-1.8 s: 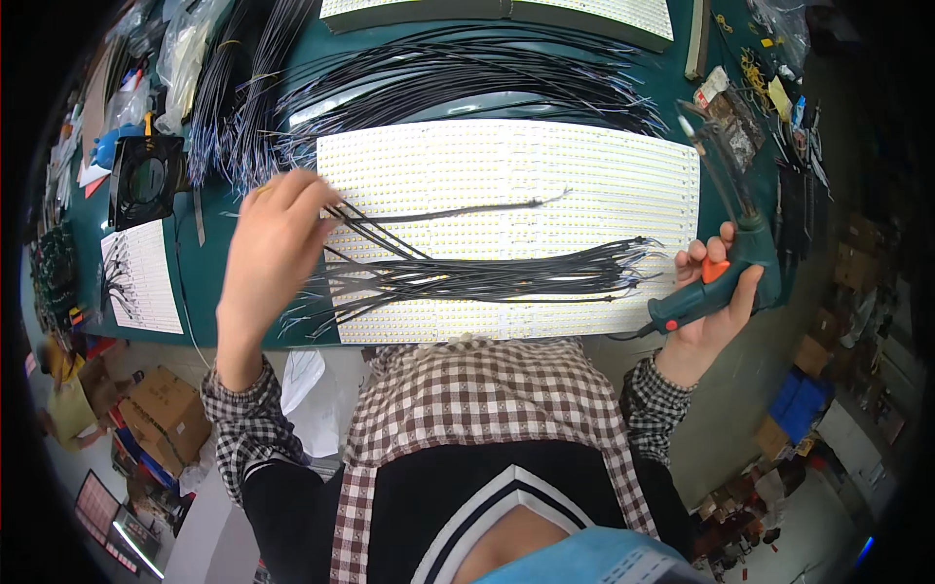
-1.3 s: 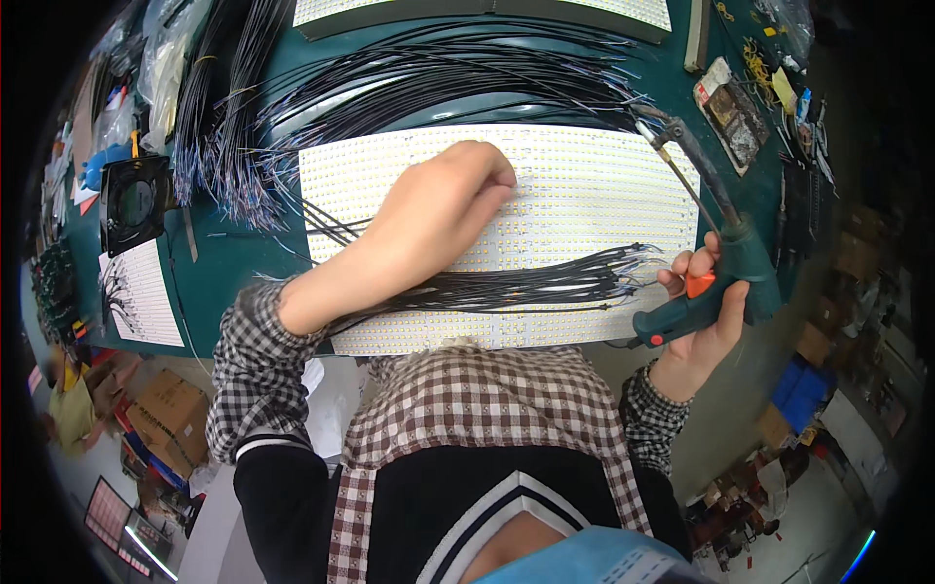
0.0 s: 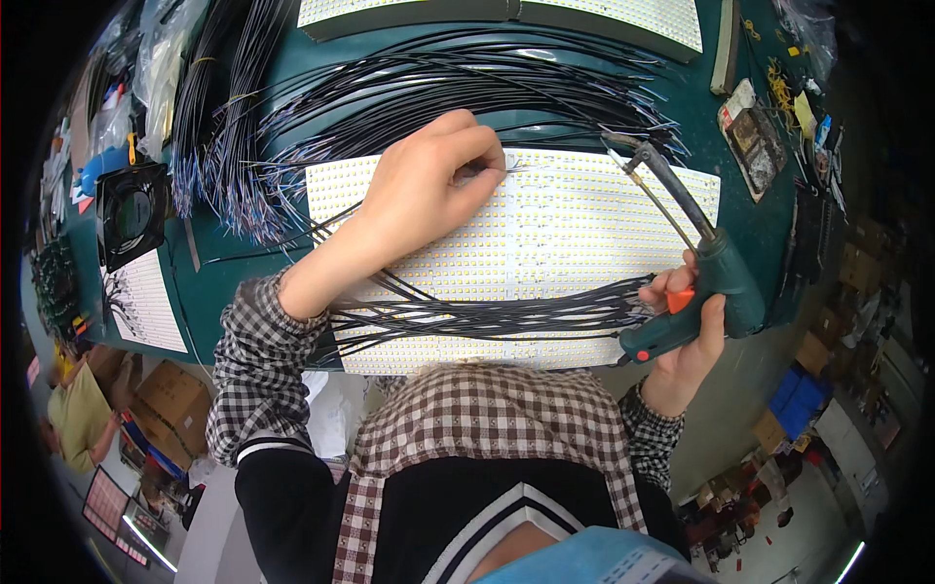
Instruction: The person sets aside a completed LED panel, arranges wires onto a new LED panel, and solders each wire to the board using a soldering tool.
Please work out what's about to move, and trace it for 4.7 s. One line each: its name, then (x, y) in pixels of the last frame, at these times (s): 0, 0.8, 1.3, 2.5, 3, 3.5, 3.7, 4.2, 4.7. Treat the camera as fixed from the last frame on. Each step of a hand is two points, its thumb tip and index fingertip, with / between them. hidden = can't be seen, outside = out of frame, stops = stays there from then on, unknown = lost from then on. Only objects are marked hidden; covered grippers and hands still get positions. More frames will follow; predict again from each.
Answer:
green soldering gun: (716, 254) (709, 261) (704, 264) (662, 272) (658, 271) (668, 273) (674, 272) (686, 269) (689, 266)
black cable: (343, 213) (360, 203) (362, 200) (365, 198) (367, 196) (366, 197) (364, 196) (371, 198) (371, 204)
left hand: (491, 175)/(491, 167) (509, 175)/(503, 167) (511, 172)/(506, 164) (514, 172)/(509, 163) (513, 171)/(508, 163) (513, 170)/(508, 162) (514, 173)/(509, 162) (522, 177)/(520, 164) (519, 163)/(511, 151)
right hand: (724, 299)/(685, 251) (718, 306)/(679, 258) (707, 308)/(677, 261) (632, 316)/(635, 299) (627, 317)/(636, 300) (631, 318)/(638, 302) (641, 316)/(645, 294) (672, 312)/(660, 277) (677, 308)/(668, 268)

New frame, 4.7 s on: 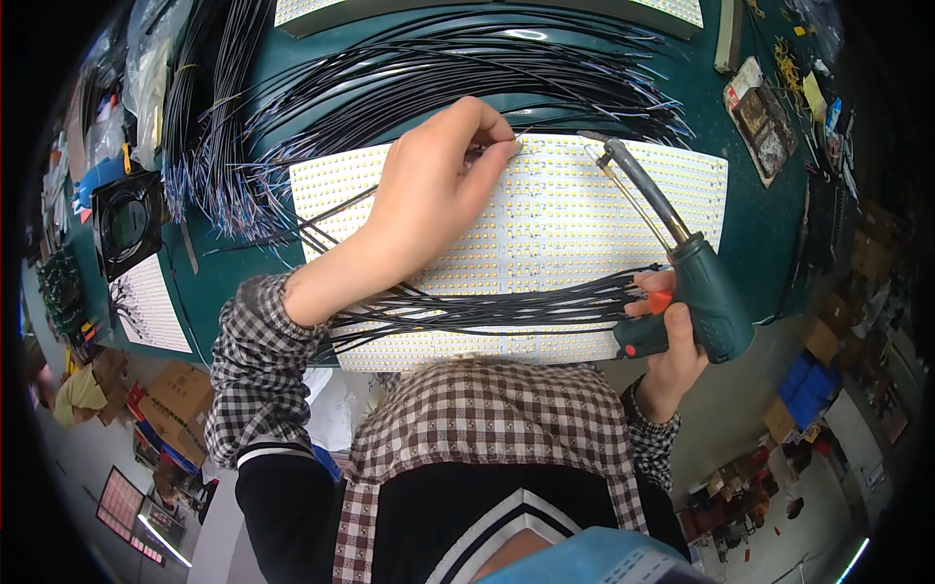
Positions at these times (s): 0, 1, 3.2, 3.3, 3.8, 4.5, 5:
green soldering gun: (694, 257) (695, 258) (657, 259) (657, 259) (680, 263) (757, 298) (779, 298)
black cable: (355, 199) (340, 205) hidden hidden hidden (359, 172) (359, 172)
black cable: hidden hidden hidden hidden hidden (500, 275) (424, 226)
left hand: (508, 149)/(499, 137) (507, 148)/(507, 136) (517, 151)/(509, 143) (518, 150)/(510, 142) (518, 151)/(510, 141) (520, 276)/(517, 266) (435, 232)/(423, 224)
right hand: (680, 303)/(672, 258) (681, 302)/(674, 255) (621, 307)/(631, 293) (623, 307)/(630, 293) (661, 310)/(648, 287) (744, 340)/(735, 278) (768, 349)/(751, 277)

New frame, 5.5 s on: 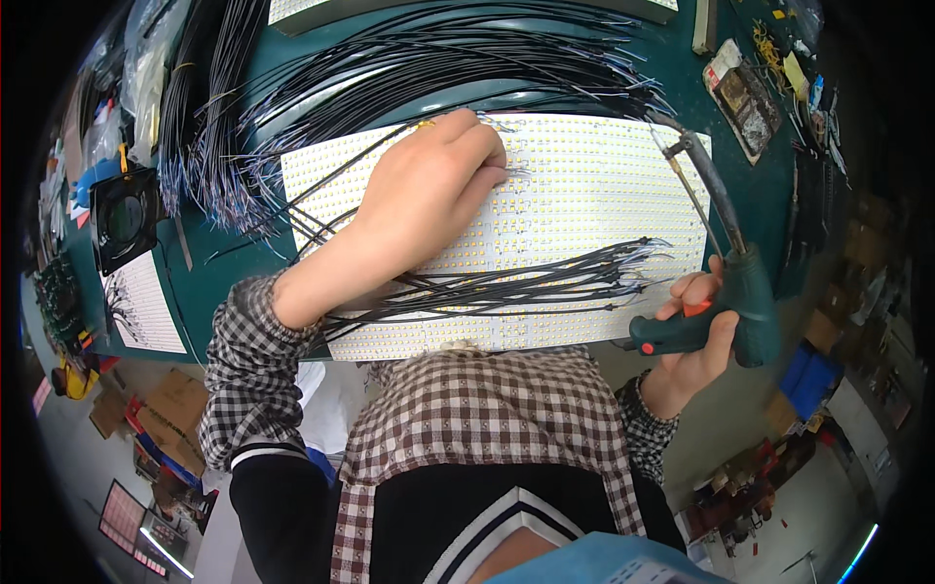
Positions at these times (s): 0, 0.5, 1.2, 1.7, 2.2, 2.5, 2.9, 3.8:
green soldering gun: (744, 269) (717, 255) (694, 262) (672, 266) (649, 266) (644, 266) (651, 266) (664, 266)
right hand: (737, 322)/(711, 254) (710, 310)/(688, 248) (681, 312)/(667, 255) (652, 314)/(648, 266) (612, 313)/(614, 302) (607, 312)/(611, 300) (612, 310)/(613, 301) (642, 311)/(635, 277)

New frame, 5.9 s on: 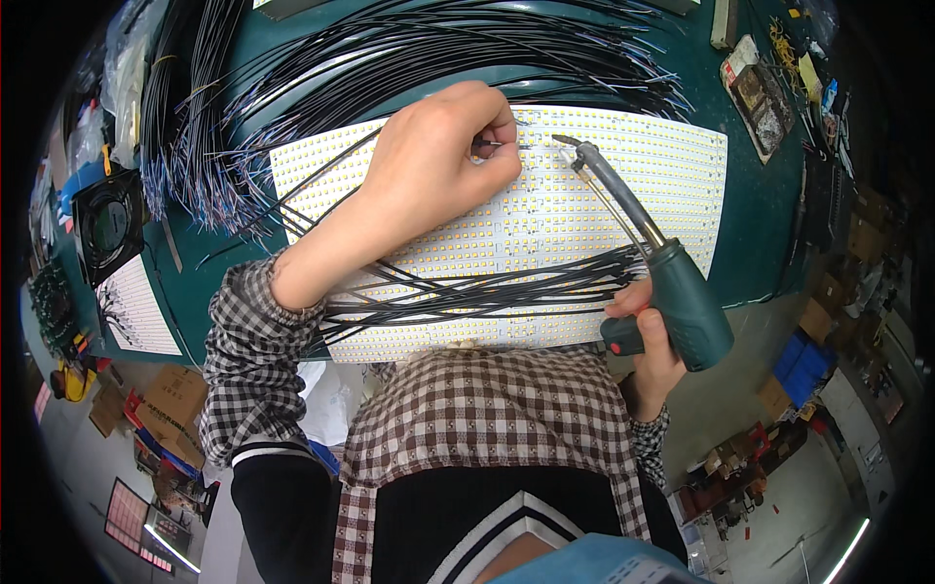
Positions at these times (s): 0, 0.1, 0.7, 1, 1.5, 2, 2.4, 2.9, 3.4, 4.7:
green soldering gun: (672, 264) (674, 264) (754, 273) (767, 285) (744, 274) (715, 260) (712, 259) (695, 273) (670, 276) (651, 274)
black cable: hidden hidden (483, 264) (405, 236) (357, 228) (344, 218) (353, 206) (356, 192) stops
left hand: (506, 151)/(497, 140) (505, 151)/(495, 140) (501, 268)/(502, 255) (413, 243)/(409, 230) (512, 197)/(502, 182) (494, 173)/(489, 162) (504, 171)/(496, 162) stops
right hand: (632, 309)/(632, 295) (640, 310)/(638, 289) (747, 320)/(723, 255) (757, 333)/(736, 264) (738, 320)/(714, 257) (710, 307)/(685, 250) (706, 307)/(681, 250) (682, 320)/(669, 265) (645, 322)/(637, 295) (614, 317)/(618, 303)

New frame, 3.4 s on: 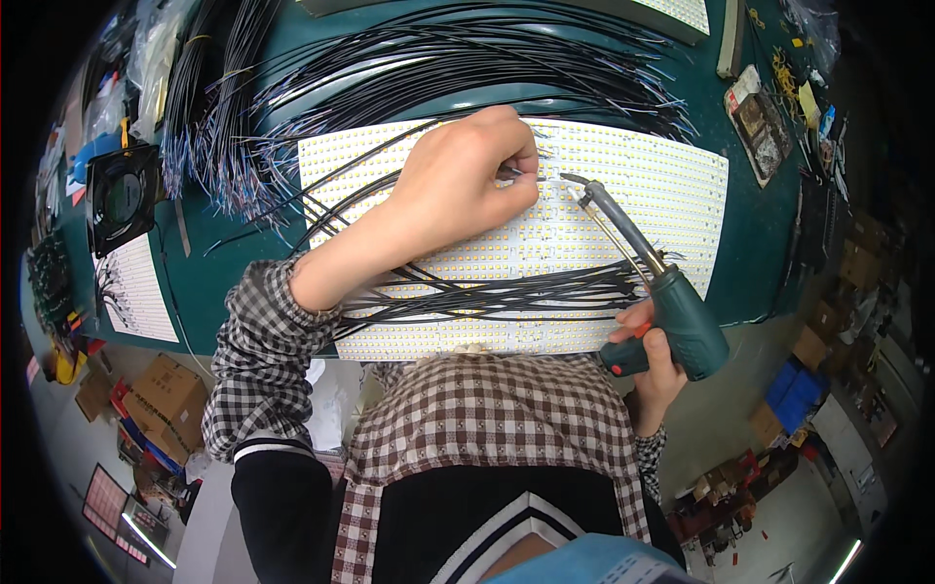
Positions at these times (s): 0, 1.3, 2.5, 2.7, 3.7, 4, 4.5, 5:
black cable: (377, 190) (379, 190) (377, 208) stops
right hand: (648, 332)/(640, 307) (617, 328)/(622, 315) (650, 325)/(651, 291) (659, 324)/(649, 296) (648, 331)/(637, 307) (631, 332)/(631, 318) stops

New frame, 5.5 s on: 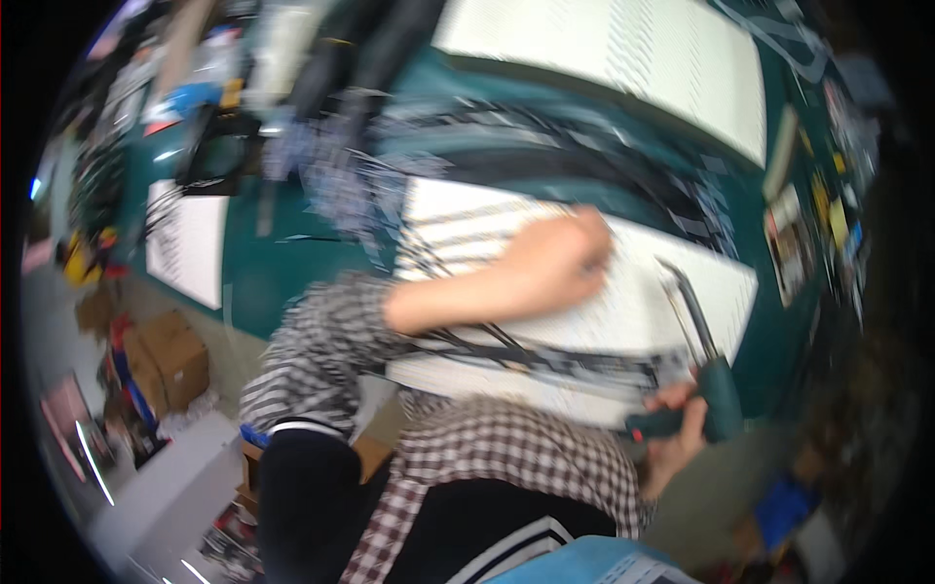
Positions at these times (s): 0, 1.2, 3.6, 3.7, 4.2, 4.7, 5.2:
green soldering gun: (714, 378) (741, 367) (758, 387) (758, 387) (756, 385) (750, 378) (740, 384)
black cable: (465, 261) (491, 248) stops
black cable: hidden hidden hidden (540, 359) (517, 289) (474, 281) (476, 280)
small bundle of black cables: (526, 359) (526, 359) (548, 376) stops
left hand: (593, 273)/(590, 265) (553, 319)/(562, 307) (546, 367)/(545, 357) (539, 365)/(539, 356) (610, 317)/(612, 302) (585, 302)/(585, 286) (587, 283)/(586, 273)
right hand: (699, 395)/(695, 369) (741, 395)/(718, 353) (754, 420)/(738, 368) (755, 421)/(739, 368) (755, 422)/(735, 369) (751, 414)/(729, 361) (739, 422)/(719, 371)

